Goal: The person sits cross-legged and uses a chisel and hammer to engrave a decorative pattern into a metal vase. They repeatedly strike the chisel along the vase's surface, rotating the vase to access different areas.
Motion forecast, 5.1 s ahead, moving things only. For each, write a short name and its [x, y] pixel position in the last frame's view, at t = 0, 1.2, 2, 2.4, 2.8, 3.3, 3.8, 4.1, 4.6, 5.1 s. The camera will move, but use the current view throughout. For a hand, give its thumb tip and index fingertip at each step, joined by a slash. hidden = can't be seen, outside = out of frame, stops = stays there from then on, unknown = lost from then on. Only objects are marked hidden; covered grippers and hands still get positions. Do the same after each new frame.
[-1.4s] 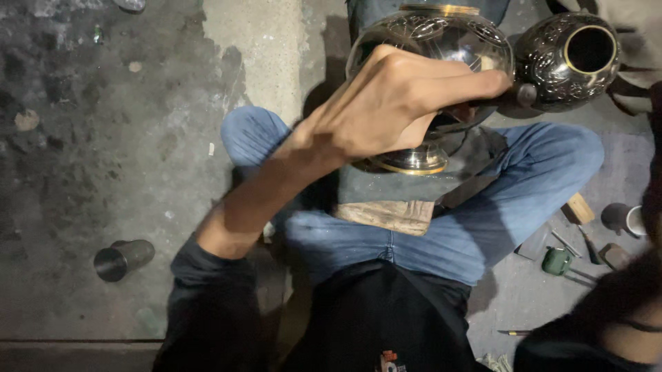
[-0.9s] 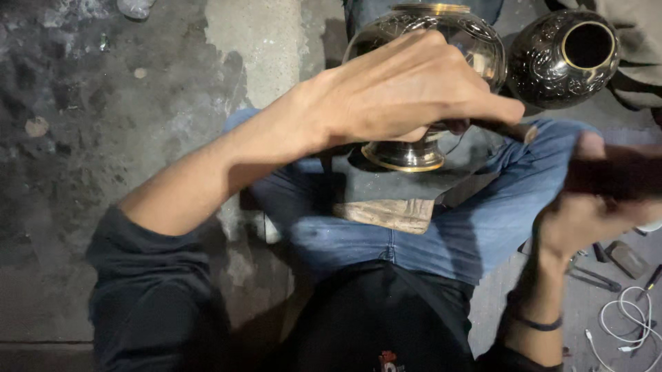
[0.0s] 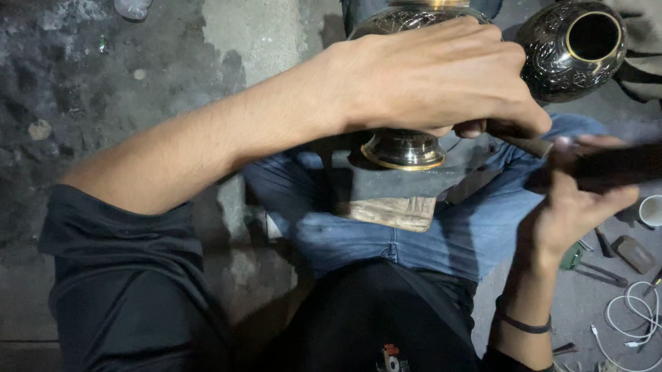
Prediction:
metal engraving chisel: [517, 141] [394, 94] [434, 85] [456, 80] [495, 99] [507, 116] [413, 76] [418, 79] [420, 86] [474, 94]
flat wooden mallet stick: [605, 168] [504, 21] [491, 54] [591, 71] [610, 117] [555, 159] [573, 115] outside [441, 31] outside
left hand: [475, 113]/[539, 125] [415, 92]/[409, 89] [424, 87]/[436, 76] [444, 100]/[461, 81] [432, 92]/[517, 85] [460, 98]/[510, 98] [420, 82]/[422, 63] [416, 85]/[419, 64] [425, 88]/[431, 73] [429, 99]/[473, 79]
right hand: [549, 159]/[598, 152] [534, 44]/outside [514, 24]/outside [603, 94]/[633, 14] [566, 129]/[589, 80] [529, 164]/[561, 141] [516, 132]/[544, 110] [596, 61]/[587, 1] [477, 42]/outside [608, 97]/outside

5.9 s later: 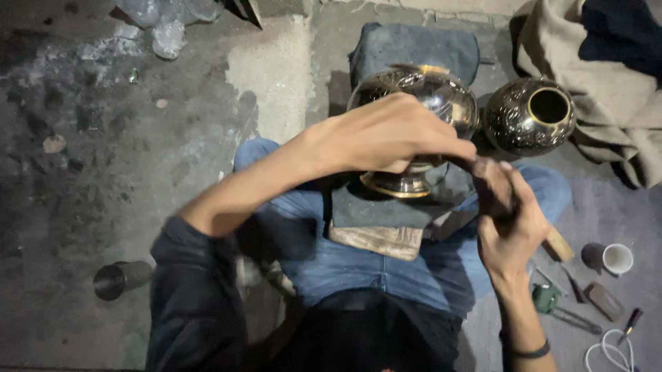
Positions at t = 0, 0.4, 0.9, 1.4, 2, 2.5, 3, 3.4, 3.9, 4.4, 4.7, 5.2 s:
metal engraving chisel: [460, 162] [419, 114] [437, 123] [410, 129] [413, 117] [401, 127] [409, 122] [440, 130] [467, 156] [456, 147] [455, 147] [442, 145]
flat wooden mallet stick: [496, 189] [527, 180] [563, 115] [478, 91] [465, 85] [471, 94] [520, 91] [604, 128] [588, 174] [614, 155] [554, 140] [475, 121]
left hand: [417, 146]/[476, 154] [410, 124]/[436, 102] [412, 129]/[436, 108] [407, 129]/[421, 113] [402, 125]/[413, 113] [403, 130]/[408, 126] [416, 127]/[415, 116] [426, 137]/[432, 128] [424, 142]/[464, 143] [420, 142]/[453, 134] [418, 145]/[443, 129] [404, 150]/[411, 135]
right hand: [496, 204]/[520, 174] [496, 195]/[513, 191] [546, 128]/[577, 81] [542, 111]/[504, 53] [523, 94]/[505, 30] [530, 65]/[513, 33] [581, 121]/[583, 83] [572, 128]/[590, 74] [562, 176]/[600, 152] [583, 184]/[595, 154] [572, 158]/[583, 128] [539, 117]/[532, 55]

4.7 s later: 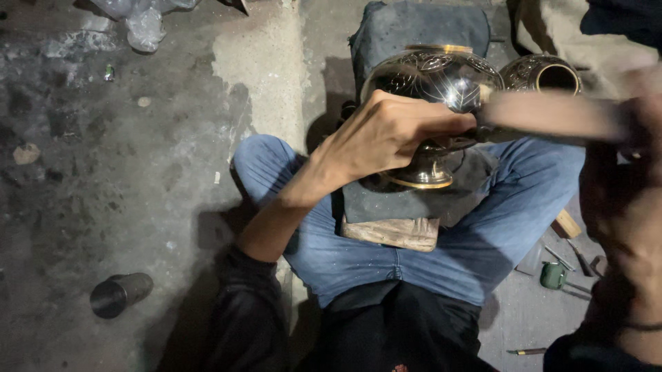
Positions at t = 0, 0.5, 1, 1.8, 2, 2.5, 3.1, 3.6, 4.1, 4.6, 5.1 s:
metal engraving chisel: [469, 132] [456, 130] [442, 128] [422, 133] [379, 124] [399, 118] [408, 125] [417, 129] [415, 126] [413, 123] [421, 125]
flat wooden mallet stick: [569, 119] [500, 104] [637, 112] [540, 116] [563, 142] [546, 164] [590, 43] [501, 65] [468, 105] [540, 47] [480, 98]
left hand: [428, 131]/[456, 114] [417, 138]/[427, 122] [436, 145]/[445, 117] [410, 138]/[420, 119] [391, 129]/[398, 120] [419, 129]/[417, 106] [418, 123]/[418, 118] [418, 125]/[427, 119] [416, 135]/[416, 135] [425, 127]/[427, 112] [412, 127]/[426, 123]
right hand: [588, 136]/[600, 104] [568, 96]/[571, 30] [601, 142]/[605, 93] [572, 130]/[578, 67] [590, 175]/[617, 116] [500, 185]/[533, 167] [558, 105]/[584, 48] [561, 98]/[555, 16] [535, 107]/[500, 53] [547, 97]/[527, 23] [565, 95]/[513, 53]

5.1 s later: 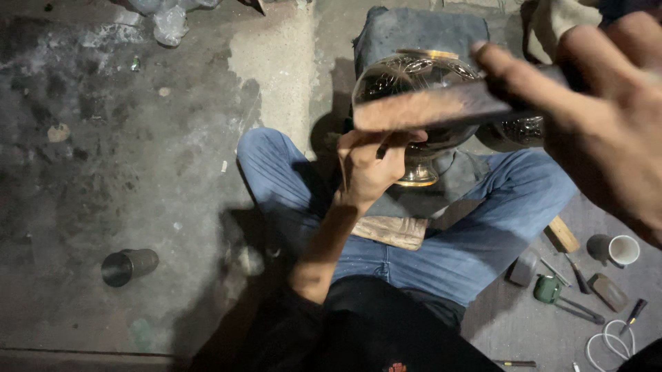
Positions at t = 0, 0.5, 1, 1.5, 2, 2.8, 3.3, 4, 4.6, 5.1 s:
metal engraving chisel: [412, 127] [421, 129] [365, 80] [307, 62] [350, 49] [448, 60] [452, 68] [406, 54] [388, 49] [381, 59]
flat wooden mallet stick: [471, 103] [542, 89] [542, 142] [574, 114] [552, 90] [598, 66] [558, 34] outside outside outside
left hand: [405, 128]/[417, 125] [422, 133]/[424, 122] [379, 87]/[390, 83] [317, 54]/[307, 48] [358, 35]/[352, 34] [444, 76]/[465, 51] [447, 90]/[475, 57] [405, 63]/[412, 50] [400, 53]/[394, 49] [393, 62]/[386, 58]
right hand: [553, 105]/[503, 61] [553, 126]/[538, 55] [507, 163]/[528, 142] [512, 142]/[530, 133] [506, 111]/[524, 87] [567, 90]/[564, 84] [540, 75]/[526, 75] outside outside [454, 8]/[452, 5]

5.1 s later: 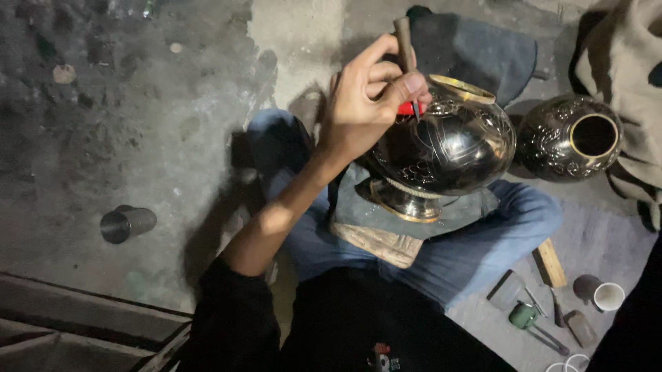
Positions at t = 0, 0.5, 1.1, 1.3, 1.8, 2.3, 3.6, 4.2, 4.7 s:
metal engraving chisel: [410, 70] [445, 78] [464, 90] [487, 102] [516, 159] [491, 103] [466, 93] [421, 74] [402, 84]
flat wooden mallet stick: [544, 6] [650, 14] [617, 10] [644, 57] [649, 190] [656, 181] [529, 41] outside [391, 21]
left hand: [421, 76]/[415, 69] [453, 100]/[450, 80] [457, 111]/[468, 83] [470, 123]/[487, 107] [479, 152]/[535, 143] [474, 127]/[511, 82] [462, 105]/[482, 78] [423, 87]/[431, 75] [411, 86]/[408, 82]
right hand: [504, 19]/[504, 13] [571, 35]/[566, 53] [561, 44]/[551, 30] [591, 101]/[586, 79] [625, 217]/[639, 178] [634, 194]/[626, 175] [556, 68]/[520, 12] [502, 7]/outside [436, 19]/outside

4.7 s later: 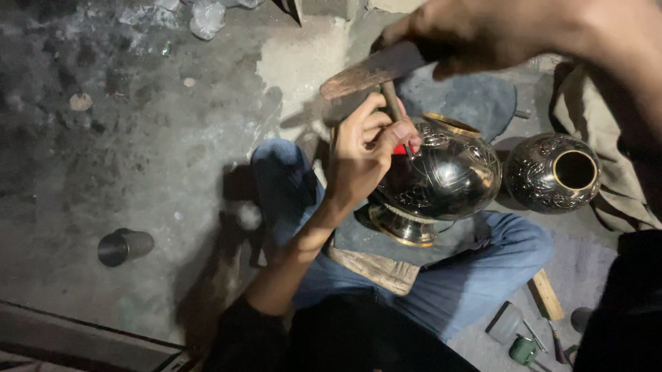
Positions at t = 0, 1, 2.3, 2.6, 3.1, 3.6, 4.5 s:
metal engraving chisel: [398, 119] [432, 121] [482, 162] [486, 193] [484, 152] [457, 131] [435, 125]
flat wooden mallet stick: [388, 65] [602, 67] [571, 168] [617, 227] [616, 228] [577, 122] [471, 73]
left hand: [406, 121]/[404, 117] [434, 135]/[433, 131] [461, 172]/[494, 153] [458, 188]/[497, 187] [461, 167]/[498, 160] [446, 152]/[460, 136] [428, 137]/[440, 127]
right hand: [428, 65]/[410, 39] [561, 76]/[569, 72] [576, 199]/[583, 158] [590, 232]/[596, 195] [565, 219]/[623, 187] [544, 157]/[579, 110] [511, 101]/[474, 51]

